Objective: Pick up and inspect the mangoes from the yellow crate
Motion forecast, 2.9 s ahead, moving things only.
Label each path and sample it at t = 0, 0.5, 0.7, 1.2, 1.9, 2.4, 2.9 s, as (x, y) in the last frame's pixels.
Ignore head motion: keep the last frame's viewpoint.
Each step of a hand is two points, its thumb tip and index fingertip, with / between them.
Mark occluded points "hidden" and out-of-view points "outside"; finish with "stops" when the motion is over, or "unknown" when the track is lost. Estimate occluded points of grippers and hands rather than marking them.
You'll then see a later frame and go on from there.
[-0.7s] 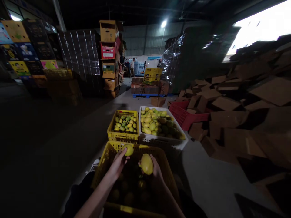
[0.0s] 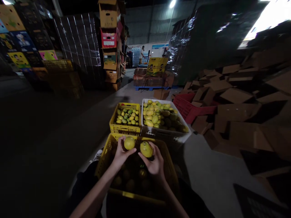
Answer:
large yellow mango: (146, 149) (146, 150) (147, 148) (148, 147) (146, 152) (147, 149) (146, 155)
left hand: (136, 149)/(126, 139) (138, 151)/(127, 140) (131, 143)/(131, 142) (121, 136)/(128, 142) (123, 136)/(135, 148) (137, 151)/(129, 138) (126, 139)/(134, 145)
right hand: (141, 152)/(147, 142) (142, 151)/(146, 143) (143, 150)/(147, 144) (153, 148)/(151, 144) (147, 144)/(140, 147) (140, 151)/(145, 142) (150, 145)/(141, 144)

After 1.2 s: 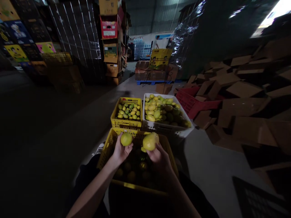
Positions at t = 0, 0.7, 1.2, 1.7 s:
small yellow-green mango: (126, 139) (130, 140) (132, 139) (130, 142)
large yellow mango: (151, 142) (148, 147) (149, 144) (148, 150)
left hand: (123, 131)/(130, 137) (124, 131)/(137, 143) (139, 146)/(131, 133) (128, 134)/(136, 140)
right hand: (155, 143)/(153, 139) (149, 138)/(142, 142) (142, 146)/(147, 137) (152, 140)/(143, 139)

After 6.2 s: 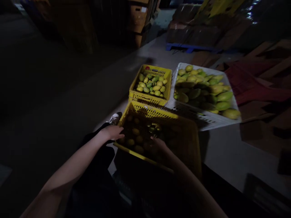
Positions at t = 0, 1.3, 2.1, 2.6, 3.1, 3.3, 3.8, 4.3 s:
green mango: hidden (175, 171) hidden hidden (183, 135) (190, 129) (174, 121) (157, 130)
yellow speckled mango: hidden hidden hidden (139, 124) (160, 134) (162, 129) (153, 119) (150, 124)

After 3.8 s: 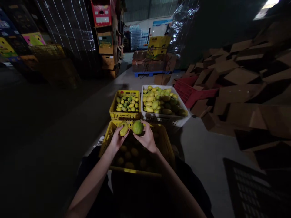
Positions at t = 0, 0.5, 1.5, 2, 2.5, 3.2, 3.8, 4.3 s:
green mango: (138, 127) (130, 138) (139, 133) (140, 137) (141, 139) (142, 144) (139, 136) (141, 136)
yellow speckled mango: (124, 130) (125, 135) (128, 133) (129, 136) (125, 135) (127, 142) (125, 132) (128, 135)
left hand: (124, 126)/(124, 124) (125, 129)/(127, 129) (124, 125)/(128, 125) (125, 128)/(129, 130) (122, 130)/(128, 130) (129, 132)/(133, 140) (121, 128)/(128, 128) (125, 130)/(133, 133)
right hand: (135, 133)/(140, 122) (133, 142)/(125, 133) (134, 140)/(136, 126) (143, 130)/(139, 132) unknown

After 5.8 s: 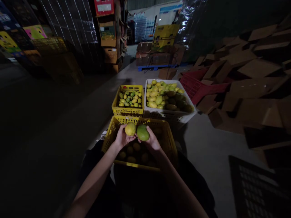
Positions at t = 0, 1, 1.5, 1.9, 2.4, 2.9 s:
green mango: (143, 133) (144, 137) (144, 138) (145, 138) (145, 139) (144, 136)
yellow speckled mango: (130, 129) (128, 133) (127, 134) (128, 135) (128, 136) (125, 132)
left hand: (127, 123)/(135, 128) (126, 124)/(132, 127) (124, 124)/(131, 127) (125, 124)/(131, 127) (124, 124)/(132, 128) (123, 125)/(129, 122)

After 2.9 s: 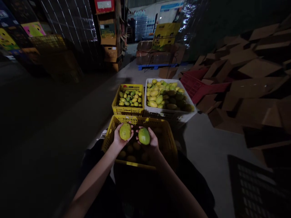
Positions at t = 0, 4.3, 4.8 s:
left hand: (124, 124)/(129, 122) (129, 127)/(133, 127) (128, 127)/(132, 126)

